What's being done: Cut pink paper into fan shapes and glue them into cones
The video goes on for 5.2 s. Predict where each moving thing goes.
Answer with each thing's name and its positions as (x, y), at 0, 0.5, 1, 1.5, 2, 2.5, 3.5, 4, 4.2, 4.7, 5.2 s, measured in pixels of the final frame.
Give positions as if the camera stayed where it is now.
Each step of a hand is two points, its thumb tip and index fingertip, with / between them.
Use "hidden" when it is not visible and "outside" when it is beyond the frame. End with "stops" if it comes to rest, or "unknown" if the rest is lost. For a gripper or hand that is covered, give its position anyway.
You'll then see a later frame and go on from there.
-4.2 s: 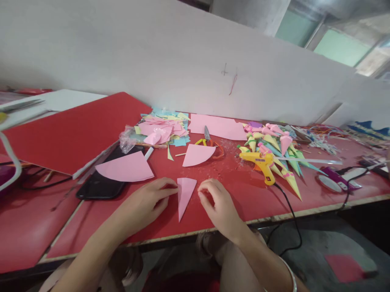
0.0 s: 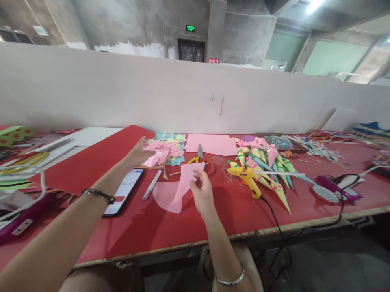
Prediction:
pink paper cone: (183, 186) (188, 182) (187, 184) (188, 191) (193, 199) stops
left hand: (160, 147)/(157, 141) (186, 185)/(184, 169) (97, 206)/(110, 197) (98, 205)/(115, 199) (102, 186)/(114, 180) (112, 188)/(123, 181) (111, 184)/(122, 180) (112, 184)/(125, 175) (113, 185)/(126, 179) (111, 187)/(127, 183) (110, 196)/(127, 192)
right hand: (192, 181)/(193, 173) (197, 179)/(203, 168) (196, 181)/(200, 172) (195, 184)/(200, 175) (200, 193)/(207, 183) (203, 195)/(209, 186) (199, 193)/(206, 185) stops

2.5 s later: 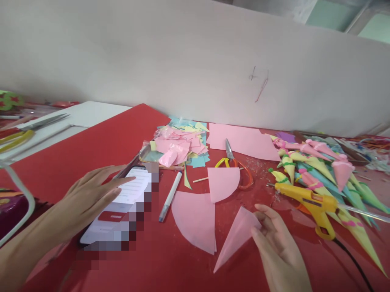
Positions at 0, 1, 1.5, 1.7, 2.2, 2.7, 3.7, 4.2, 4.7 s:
pink paper cone: (238, 234) (237, 231) (237, 233) (237, 234) (238, 234) (238, 235) (228, 218) (228, 219) (228, 224)
left hand: (115, 190)/(130, 178) (114, 186)/(130, 178) (115, 188)/(133, 172) (116, 190)/(134, 177) (113, 195)/(136, 186) (112, 207)/(136, 201) (98, 233)/(122, 212) (95, 221)/(116, 197) (105, 203)/(122, 188)
right hand: (255, 227)/(257, 207) (252, 226)/(255, 208) (252, 225)/(255, 208) (253, 226)/(255, 209) (253, 226)/(255, 209) (252, 225)/(255, 209) (243, 217)/(244, 201) (242, 219)/(244, 201) (242, 224)/(246, 205)

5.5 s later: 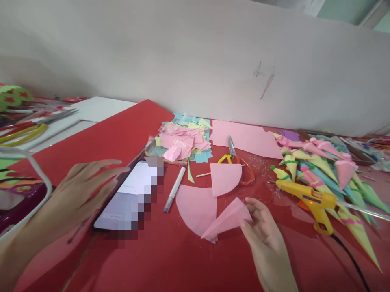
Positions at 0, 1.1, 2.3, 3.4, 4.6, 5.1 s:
pink paper cone: (230, 217) (233, 224) stops
left hand: (108, 185)/(128, 172) (121, 176)/(138, 178) (121, 174)/(134, 180) (120, 174)/(135, 177) (121, 173)/(132, 182) (124, 172)/(135, 178)
right hand: (244, 218)/(248, 200) (247, 223)/(248, 207) stops

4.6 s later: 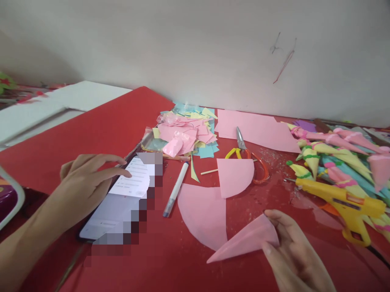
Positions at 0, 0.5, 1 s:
left hand: (110, 171)/(126, 180) (114, 170)/(130, 175) (121, 164)/(138, 152)

